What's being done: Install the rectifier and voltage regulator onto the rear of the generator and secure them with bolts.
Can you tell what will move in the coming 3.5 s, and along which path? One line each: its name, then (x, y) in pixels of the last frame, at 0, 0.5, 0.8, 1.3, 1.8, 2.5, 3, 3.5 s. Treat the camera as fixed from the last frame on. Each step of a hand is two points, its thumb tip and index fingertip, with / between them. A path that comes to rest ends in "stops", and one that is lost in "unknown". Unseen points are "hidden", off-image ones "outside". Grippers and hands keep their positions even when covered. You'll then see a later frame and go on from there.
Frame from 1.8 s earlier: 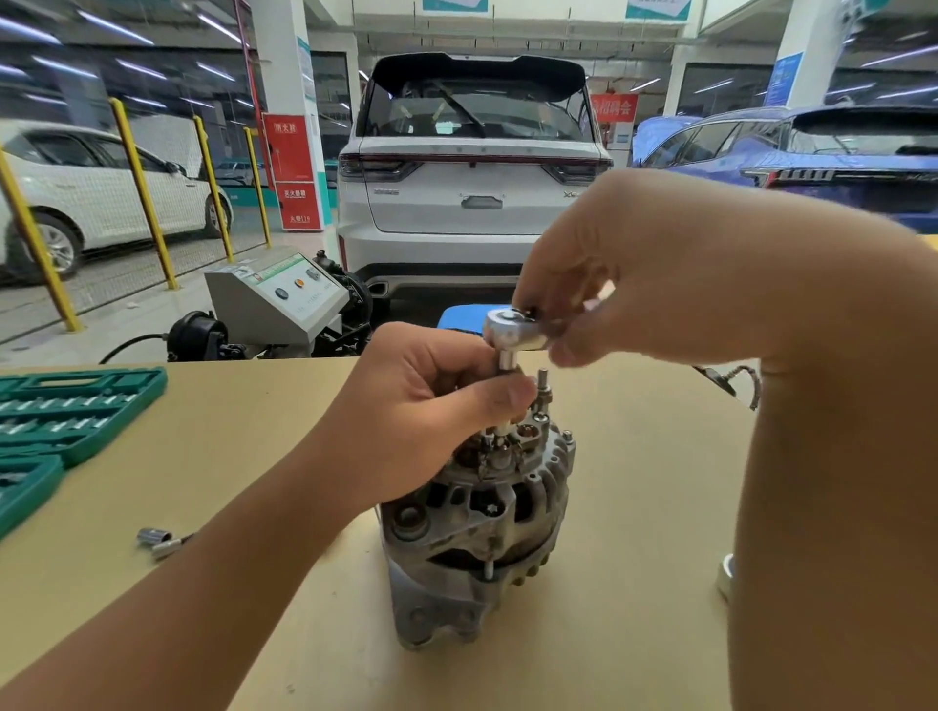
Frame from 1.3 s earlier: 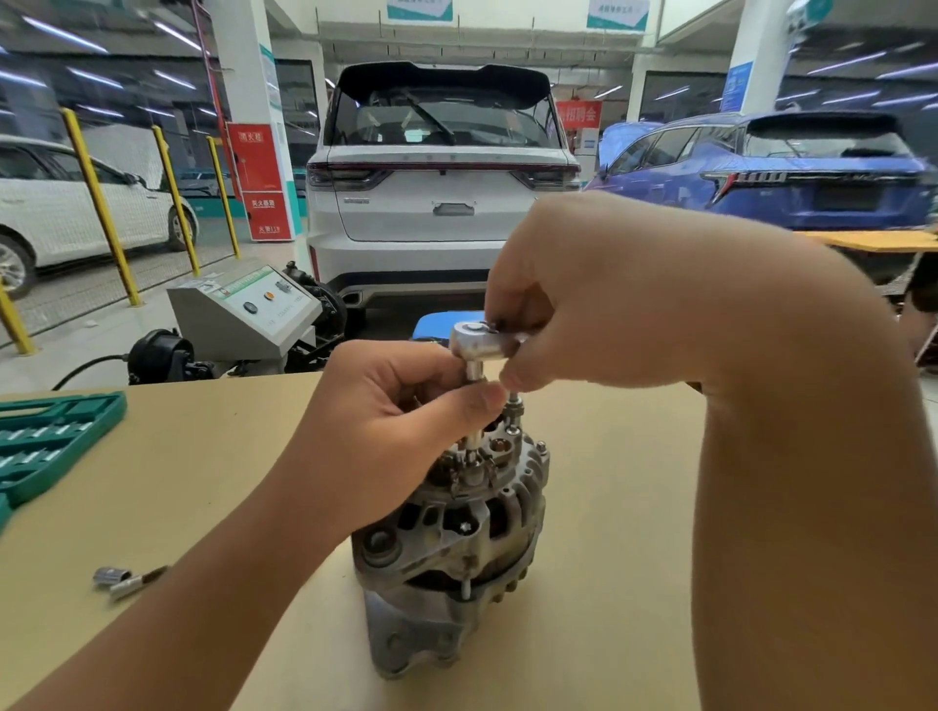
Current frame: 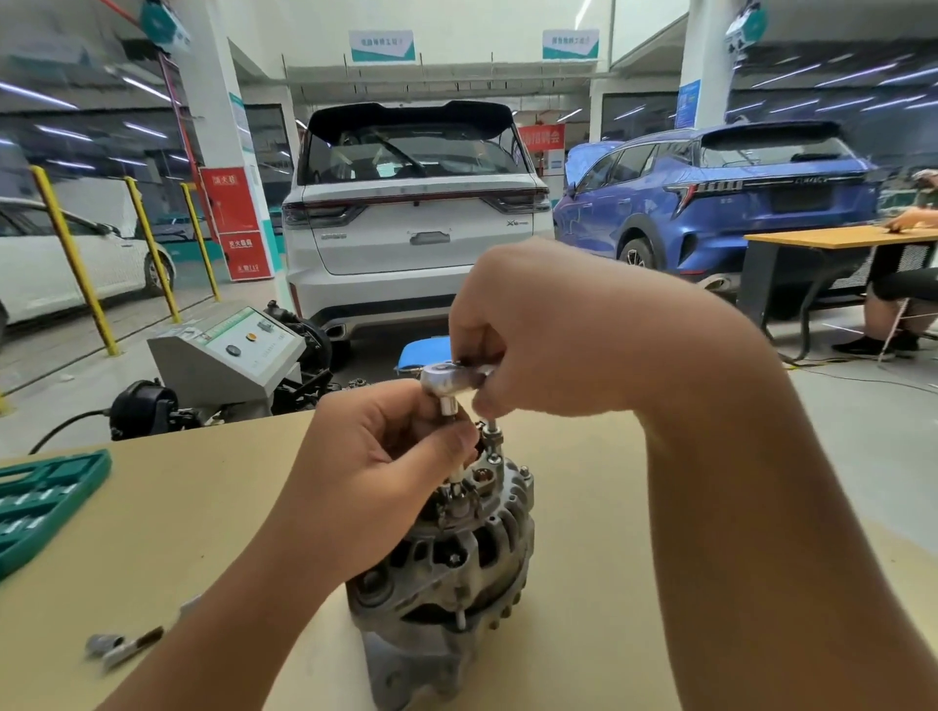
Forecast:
left hand: (477, 426)/(478, 425) (476, 429)/(473, 427) (475, 431)/(474, 425) (475, 433)/(479, 430) (473, 437)/(465, 448) (467, 434)/(464, 442) (462, 435)/(466, 436) (452, 437)/(462, 438)
right hand: (469, 398)/(458, 385) (473, 406)/(451, 386) (474, 417)/(461, 391) (481, 389)/(470, 378) (471, 400)/(434, 385) (422, 395)/(425, 377) (458, 424)/(449, 398) (423, 427)/(445, 431)

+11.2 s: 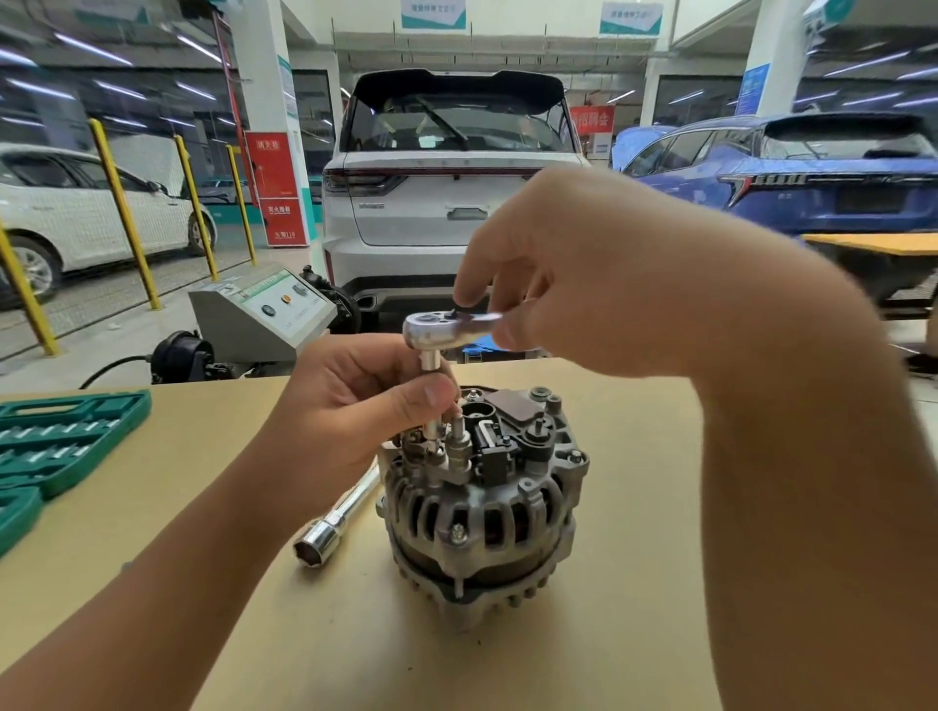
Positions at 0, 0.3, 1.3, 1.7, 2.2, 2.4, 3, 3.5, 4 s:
left hand: (453, 376)/(458, 387) (457, 378)/(461, 391) (457, 380)/(451, 378) stops
right hand: (488, 333)/(454, 324) (494, 348)/(457, 334) (490, 330)/(442, 307) (486, 315)/(442, 301) (471, 352)/(416, 294) (490, 317)/(434, 289) (480, 327)/(428, 299) (470, 344)/(443, 296) (458, 340)/(428, 313)

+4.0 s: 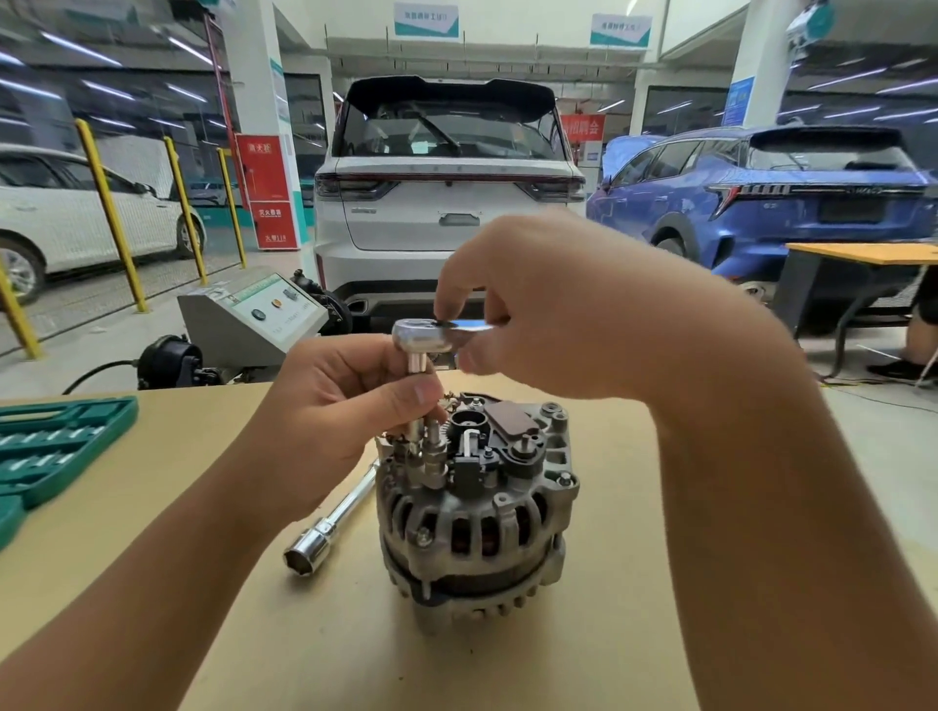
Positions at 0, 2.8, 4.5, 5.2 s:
chrome ratchet wrench with extension and socket: (425, 337) (468, 350) (458, 351) (459, 356)
left hand: (432, 391)/(448, 383) (473, 460)/(480, 424) (471, 428)/(468, 416) (475, 398)/(485, 395)

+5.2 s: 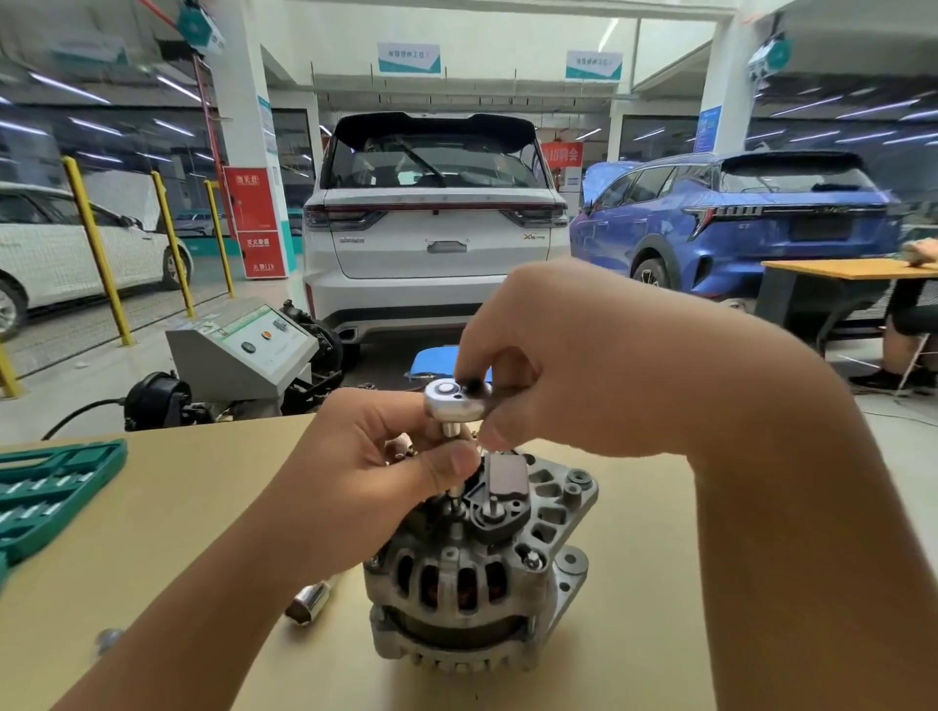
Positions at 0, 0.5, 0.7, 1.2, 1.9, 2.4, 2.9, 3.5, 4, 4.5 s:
left hand: (473, 443)/(482, 438) (478, 442)/(471, 429) (481, 429)/(477, 421) (478, 440)/(475, 419) (478, 442)/(483, 420) (471, 441)/(468, 438) (481, 435)/(481, 430) stops
right hand: (465, 428)/(451, 404) (488, 382)/(461, 391) (486, 407)/(475, 395) (474, 401)/(466, 390) (462, 423)/(484, 404) (510, 379)/(465, 384) (484, 421)/(492, 399) (495, 400)/(484, 392) (503, 392)/(473, 388) (484, 405)/(480, 382)

